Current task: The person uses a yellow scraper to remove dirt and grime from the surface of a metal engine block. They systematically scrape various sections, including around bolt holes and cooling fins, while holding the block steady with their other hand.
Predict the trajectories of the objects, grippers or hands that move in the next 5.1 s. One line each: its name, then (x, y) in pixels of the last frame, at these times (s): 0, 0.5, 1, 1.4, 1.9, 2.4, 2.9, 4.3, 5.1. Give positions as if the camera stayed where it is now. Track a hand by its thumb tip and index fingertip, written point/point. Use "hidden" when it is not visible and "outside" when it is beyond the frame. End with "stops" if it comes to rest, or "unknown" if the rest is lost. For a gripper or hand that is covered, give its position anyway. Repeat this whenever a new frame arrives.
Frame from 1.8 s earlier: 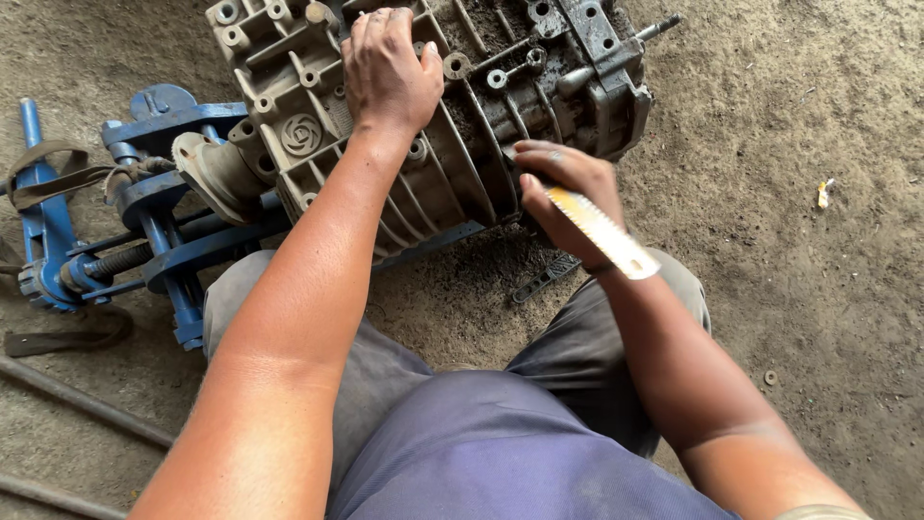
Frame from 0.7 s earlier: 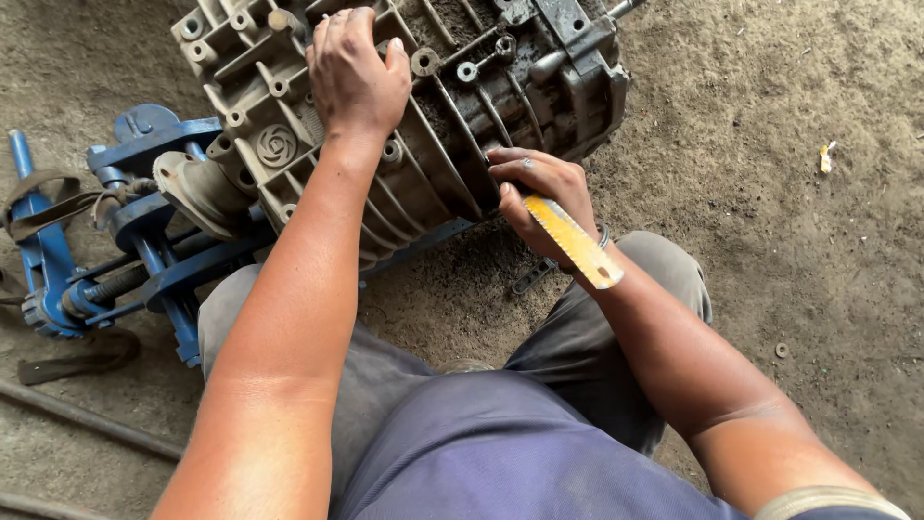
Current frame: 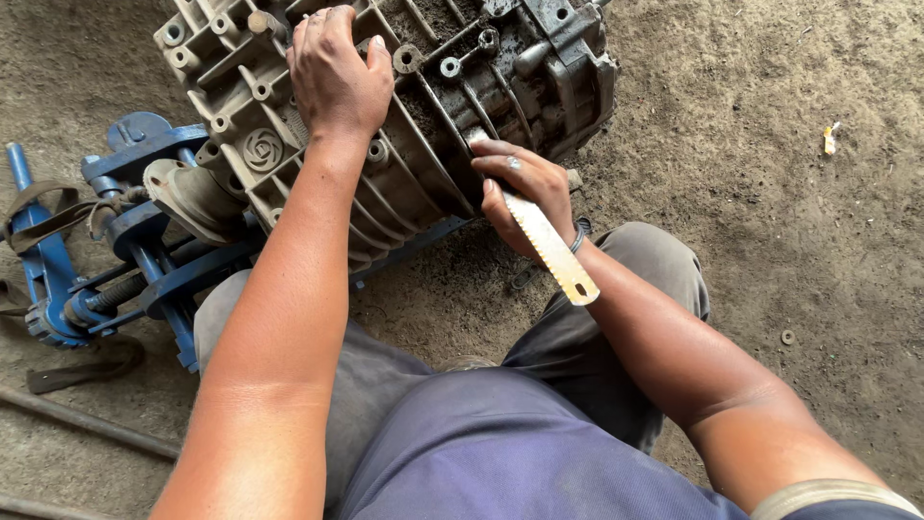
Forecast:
yellow hacksaw blade scraper: (530, 221) (543, 215) (561, 213) (565, 169) (576, 142) (590, 132) (603, 135) (568, 113) (507, 128)
right hand: (490, 185)/(479, 168) (493, 177)/(484, 165) (498, 175)/(487, 168) (502, 161)/(491, 156) (524, 118)/(498, 116) (534, 115)/(509, 125) (534, 123)/(520, 128) (502, 122)/(490, 116) (487, 124)/(478, 100)

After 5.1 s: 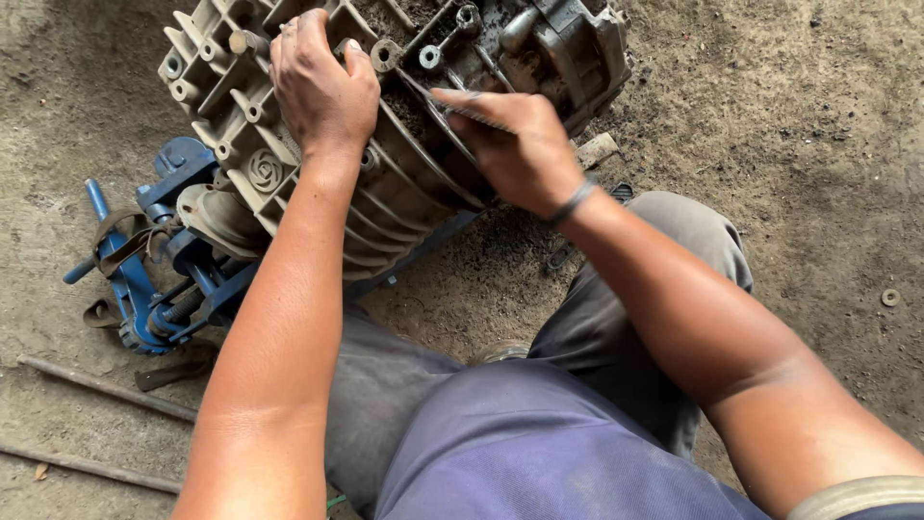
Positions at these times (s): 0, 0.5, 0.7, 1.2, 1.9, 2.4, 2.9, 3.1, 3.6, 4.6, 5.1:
yellow hacksaw blade scraper: (484, 118) (598, 80) outside outside outside outside outside outside outside outside outside
right hand: (460, 119)/(446, 94) (508, 78)/(503, 67) (541, 20)/(544, 17) outside outside outside outside outside outside outside outside

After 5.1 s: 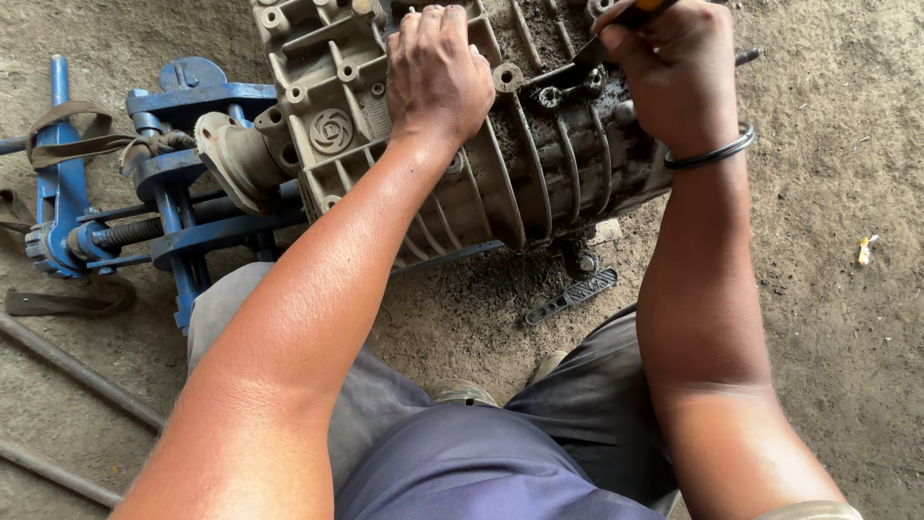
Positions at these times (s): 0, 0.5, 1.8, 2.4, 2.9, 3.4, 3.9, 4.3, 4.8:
yellow hacksaw blade scraper: (642, 7) (659, 9) (650, 4) (654, 9) (651, 12) outside outside (643, 8) (632, 4)
right hand: (611, 33)/(600, 37) (642, 20)/(630, 19) (614, 25)/(604, 28) (617, 20)/(618, 33) (603, 39)/(609, 47) (617, 11)/(619, 31) (596, 13)/(603, 31) (587, 41)/(586, 37) (592, 37)/(594, 37)

